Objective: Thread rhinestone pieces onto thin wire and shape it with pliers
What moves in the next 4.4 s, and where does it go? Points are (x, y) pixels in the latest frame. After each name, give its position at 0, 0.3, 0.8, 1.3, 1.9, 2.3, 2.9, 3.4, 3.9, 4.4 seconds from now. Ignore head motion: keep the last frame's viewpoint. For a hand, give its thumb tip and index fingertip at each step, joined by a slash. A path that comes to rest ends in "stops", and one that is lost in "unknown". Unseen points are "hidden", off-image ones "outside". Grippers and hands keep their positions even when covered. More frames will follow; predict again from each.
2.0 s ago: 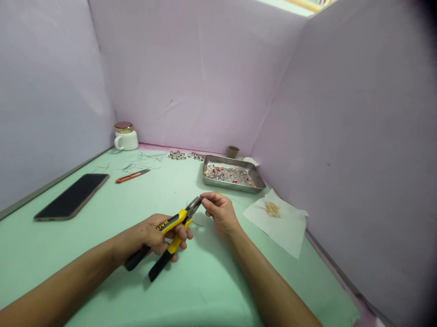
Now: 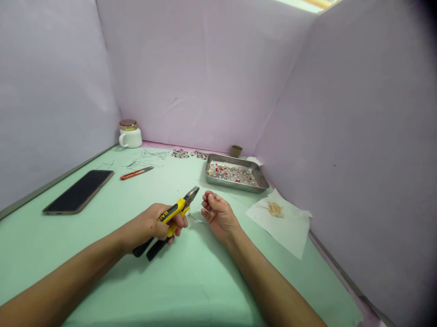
yellow and black pliers: (175, 216) (176, 214) (177, 211) (177, 211) (179, 206) (179, 205) (181, 207) (180, 209) (181, 210) (176, 203)
left hand: (161, 236)/(178, 228) (162, 235)/(183, 225) (165, 234)/(185, 219) (164, 230)/(186, 218) (168, 224)/(188, 210) (169, 223)/(188, 208) (168, 224)/(188, 207) (166, 224)/(186, 210) (166, 228)/(190, 212) (165, 223)/(186, 208)

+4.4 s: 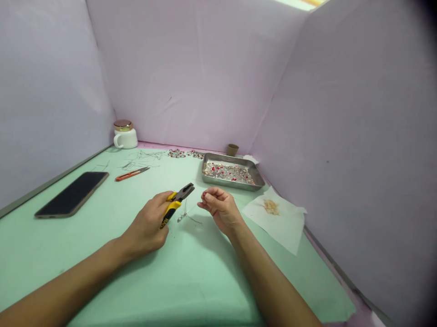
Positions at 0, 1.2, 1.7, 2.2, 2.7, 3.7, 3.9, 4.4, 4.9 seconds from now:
left hand: (161, 224)/(182, 208) (162, 225)/(183, 212) (159, 220)/(181, 204) (160, 215)/(179, 204) (162, 214)/(179, 206) (162, 215)/(178, 205) (161, 214)/(178, 203) (159, 218)/(178, 202) (162, 218)/(178, 210)

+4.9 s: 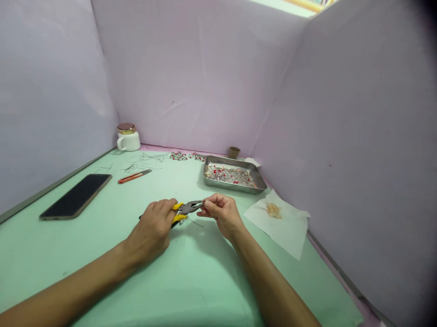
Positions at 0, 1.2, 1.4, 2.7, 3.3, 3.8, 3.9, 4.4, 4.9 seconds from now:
yellow and black pliers: (177, 212) (172, 204) (174, 205) (179, 212) (171, 220) (176, 224) (177, 224) (176, 226) (174, 228)
left hand: (164, 221)/(180, 212) (163, 223)/(178, 209) (163, 224)/(181, 206) (166, 224)/(182, 214) (164, 232)/(178, 226) (159, 245)/(186, 229) (161, 245)/(187, 229) (161, 250)/(188, 233) (160, 249)/(186, 234)
right hand: (204, 202)/(205, 203) (206, 199)/(204, 194) (206, 199)/(205, 194) (204, 201)/(202, 203) (208, 196)/(206, 192) (209, 195)/(209, 192) (209, 195)/(208, 193) (204, 198)/(204, 198) (205, 200)/(204, 198)

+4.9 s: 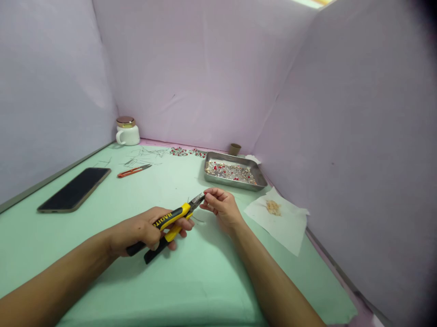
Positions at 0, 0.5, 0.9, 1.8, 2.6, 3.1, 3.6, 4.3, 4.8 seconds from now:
yellow and black pliers: (175, 223) (175, 222) (174, 223) (169, 214) (170, 216) (176, 220) (175, 220) stops
left hand: (160, 243)/(187, 229) (157, 244)/(189, 226) (157, 244)/(186, 230) (151, 237)/(176, 228) (153, 238)/(178, 224) (161, 242)/(186, 226) (155, 245)/(186, 229) (156, 245)/(186, 228) (158, 243)/(183, 235)

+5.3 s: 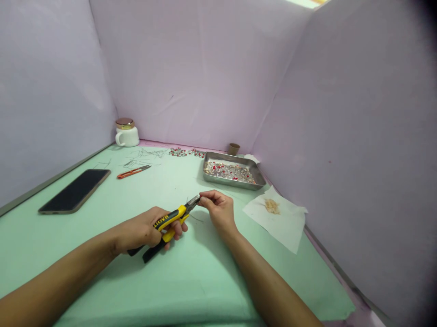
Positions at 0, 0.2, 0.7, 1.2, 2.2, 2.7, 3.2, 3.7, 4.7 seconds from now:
yellow and black pliers: (173, 223) (171, 224) (168, 209) (172, 219) (153, 188) (132, 177) (153, 193) (154, 193) (172, 205)
red rhinestone piece: (200, 196) (200, 196) (203, 192) (202, 192) (89, 227) outside hidden hidden (206, 188)
left hand: (154, 244)/(177, 238) (154, 243)/(173, 239) (157, 233)/(177, 221) (161, 239)/(184, 226) (146, 203)/(162, 189) (141, 184)/(146, 177) (161, 204)/(163, 195) (161, 209)/(166, 195) (162, 233)/(179, 218)
right hand: (200, 198)/(200, 195) (201, 198)/(200, 195) (205, 192)/(205, 188) (203, 193)/(203, 190) (205, 194)/(205, 192) (175, 215)/(171, 218) outside unknown

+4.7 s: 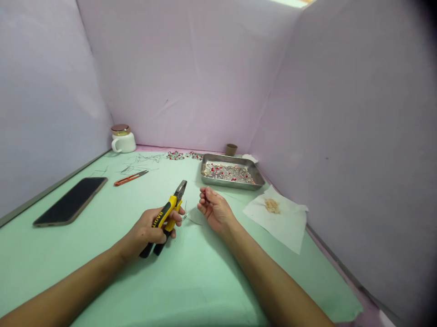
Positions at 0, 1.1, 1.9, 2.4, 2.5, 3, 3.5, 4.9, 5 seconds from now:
yellow and black pliers: (169, 211) (175, 219) (173, 206) (174, 209) (174, 209) (172, 203) (173, 207) (159, 193) (156, 190)
left hand: (160, 241)/(178, 224) (156, 249)/(180, 229) (155, 221)/(177, 204) (162, 223)/(182, 204) (161, 224)/(182, 207) (158, 224)/(180, 207) (156, 222)/(176, 206) (152, 215)/(167, 198) (151, 215)/(164, 199)
right hand: (206, 187)/(203, 189) (203, 190)/(203, 188) (200, 193)/(197, 199) (200, 195)/(201, 202) (200, 194)/(201, 202) (202, 193)/(200, 196) (203, 193)/(203, 202) (204, 194)/(203, 193) (204, 195)/(203, 192)

